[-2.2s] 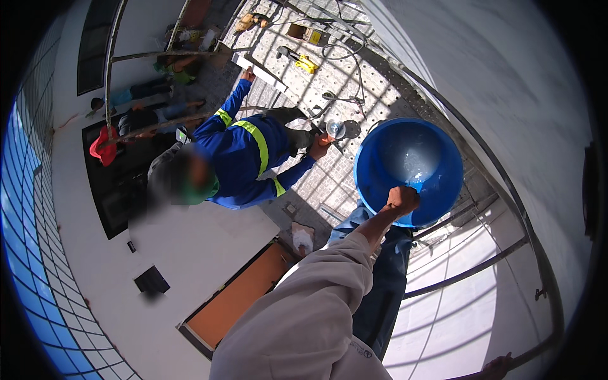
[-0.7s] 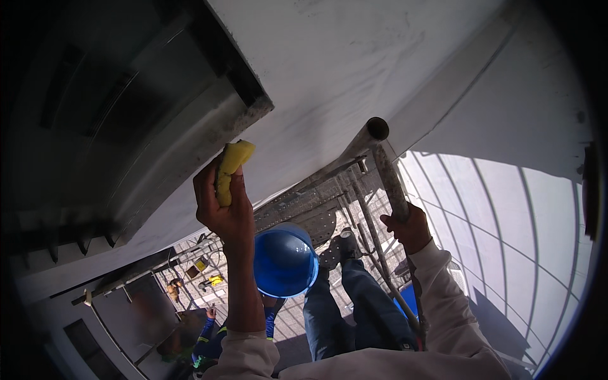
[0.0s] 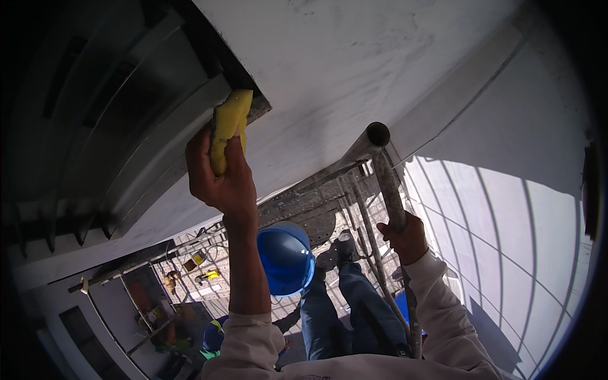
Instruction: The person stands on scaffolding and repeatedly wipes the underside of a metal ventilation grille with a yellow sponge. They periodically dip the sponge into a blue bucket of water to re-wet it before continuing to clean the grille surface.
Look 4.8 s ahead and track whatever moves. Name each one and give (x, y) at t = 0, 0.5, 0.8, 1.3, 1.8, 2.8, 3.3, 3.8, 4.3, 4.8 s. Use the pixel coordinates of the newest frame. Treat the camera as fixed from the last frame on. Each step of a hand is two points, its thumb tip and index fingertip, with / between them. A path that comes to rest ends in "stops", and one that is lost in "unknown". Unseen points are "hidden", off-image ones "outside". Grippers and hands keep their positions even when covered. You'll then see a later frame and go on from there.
yellow and green sponge: (231, 125) (230, 96) (232, 86) (246, 156) (268, 129) (150, 239) (134, 229) (125, 206) (237, 118) (188, 141)
left hand: (232, 131)/(213, 123) (240, 80)/(215, 85) (240, 73)/(222, 79) (249, 149)/(236, 150) (251, 117)/(254, 118) (155, 246)/(140, 242) (136, 233)/(125, 225) (129, 217)/(125, 215) (230, 145)/(222, 137) (207, 142)/(189, 144)
right hand: (380, 228)/(388, 226) (378, 226)/(386, 222) (379, 227)/(388, 226) (379, 225)/(389, 228) (384, 225)/(391, 228) (405, 213)/(412, 216) (412, 210)/(420, 216) (403, 221)/(410, 224) (390, 227)/(397, 229) (388, 227)/(395, 229)

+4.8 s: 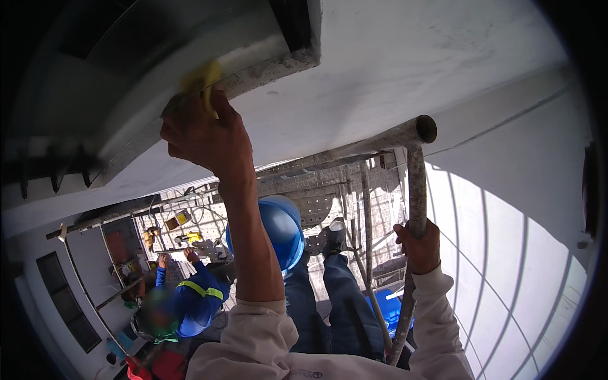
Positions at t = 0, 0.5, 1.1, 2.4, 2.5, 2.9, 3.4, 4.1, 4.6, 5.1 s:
yellow and green sponge: (203, 84) (252, 66) (271, 58) (308, 58) (315, 69) (170, 121) (116, 166) (108, 152) (180, 87) (305, 58)
left hand: (226, 89)/(203, 88) (260, 81)/(248, 73) (299, 80)/(280, 62) (311, 71)/(307, 62) (317, 77)/(314, 67) (174, 131)/(167, 124) (123, 171)/(108, 166) (115, 160)/(106, 156) (191, 103)/(179, 94) (301, 74)/(294, 54)
right hand: (398, 228)/(404, 232) (398, 226)/(405, 232) (400, 225)/(406, 233) (397, 228)/(404, 232) (399, 226)/(407, 231) (416, 220)/(422, 222) (422, 217)/(428, 223) (421, 225)/(427, 228) (407, 229)/(414, 231) (400, 229)/(407, 233)

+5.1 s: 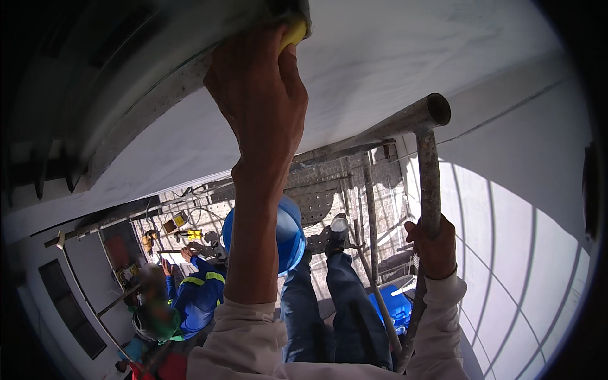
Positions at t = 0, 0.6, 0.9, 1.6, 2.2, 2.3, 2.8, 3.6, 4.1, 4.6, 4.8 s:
yellow and green sponge: (293, 33) (280, 23) (292, 28) (318, 109) (266, 236) (269, 233) hidden hidden hidden hidden (277, 253)
left hand: (290, 51)/(280, 29) (302, 37)/(293, 23) (292, 43)/(285, 35) (313, 129)/(309, 115) (270, 233)/(270, 230) (274, 225)/(271, 220) (282, 214)/(279, 213) (289, 241)/(290, 244) (299, 244)/(297, 247) (291, 243)/(284, 238) (276, 249)/(272, 240)
right hand: (408, 226)/(417, 230) (404, 226)/(412, 226) (404, 225)/(411, 225) (412, 220)/(419, 225) (481, 209)/(479, 209) (502, 211)/(498, 205) (509, 222)/(499, 211) (459, 211)/(468, 221) (443, 210)/(448, 216) (440, 206)/(446, 214) (439, 204)/(444, 211)

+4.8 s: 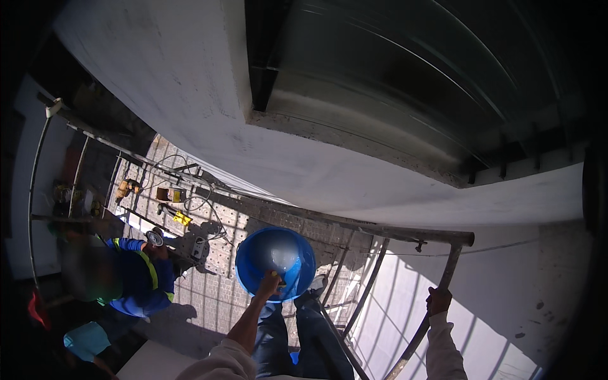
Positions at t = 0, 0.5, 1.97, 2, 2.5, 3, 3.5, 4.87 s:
yellow and green sponge: (278, 283) (275, 288) (307, 314) (310, 314) (307, 292) (301, 256) outside outside
left hand: (281, 279)/(277, 270) (283, 278)/(279, 278) (318, 308)/(309, 313) (320, 308)/(312, 314) (321, 304)/(314, 301) (296, 260)/(289, 244) outside/(100, 38) unknown
right hand: (430, 289)/(433, 294) (424, 286)/(426, 290) (421, 281)/(423, 284) (421, 281)/(423, 284) (413, 276)/(415, 281) (429, 254)/(430, 263) (429, 257)/(429, 264) (430, 260)/(430, 267)

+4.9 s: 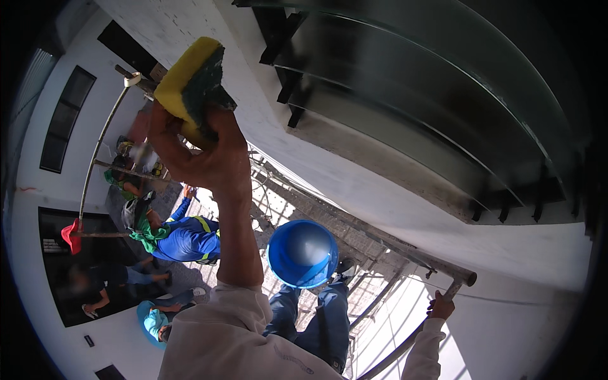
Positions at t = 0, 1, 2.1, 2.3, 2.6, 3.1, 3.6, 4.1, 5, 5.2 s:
yellow and green sponge: (197, 89) hidden (255, 83) (251, 93) (270, 85) (214, 70) (250, 52) (260, 40) (250, 81) (273, 98)

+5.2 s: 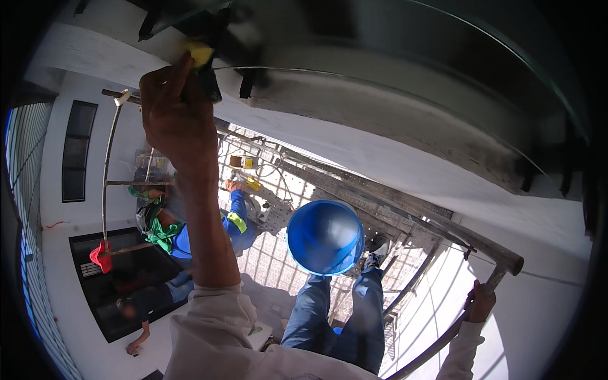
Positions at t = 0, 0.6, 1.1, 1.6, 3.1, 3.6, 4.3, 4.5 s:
yellow and green sponge: (202, 68) (179, 81) (173, 77) (220, 27) (237, 95) (223, 100) (248, 106) (255, 123)
left hand: (186, 73)/(184, 56) (165, 82)/(160, 61) (161, 94)/(157, 72) (194, 56)/(215, 30) (221, 92)/(218, 79) (225, 105)/(207, 102) (254, 110)/(233, 100) (250, 120)/(237, 110)

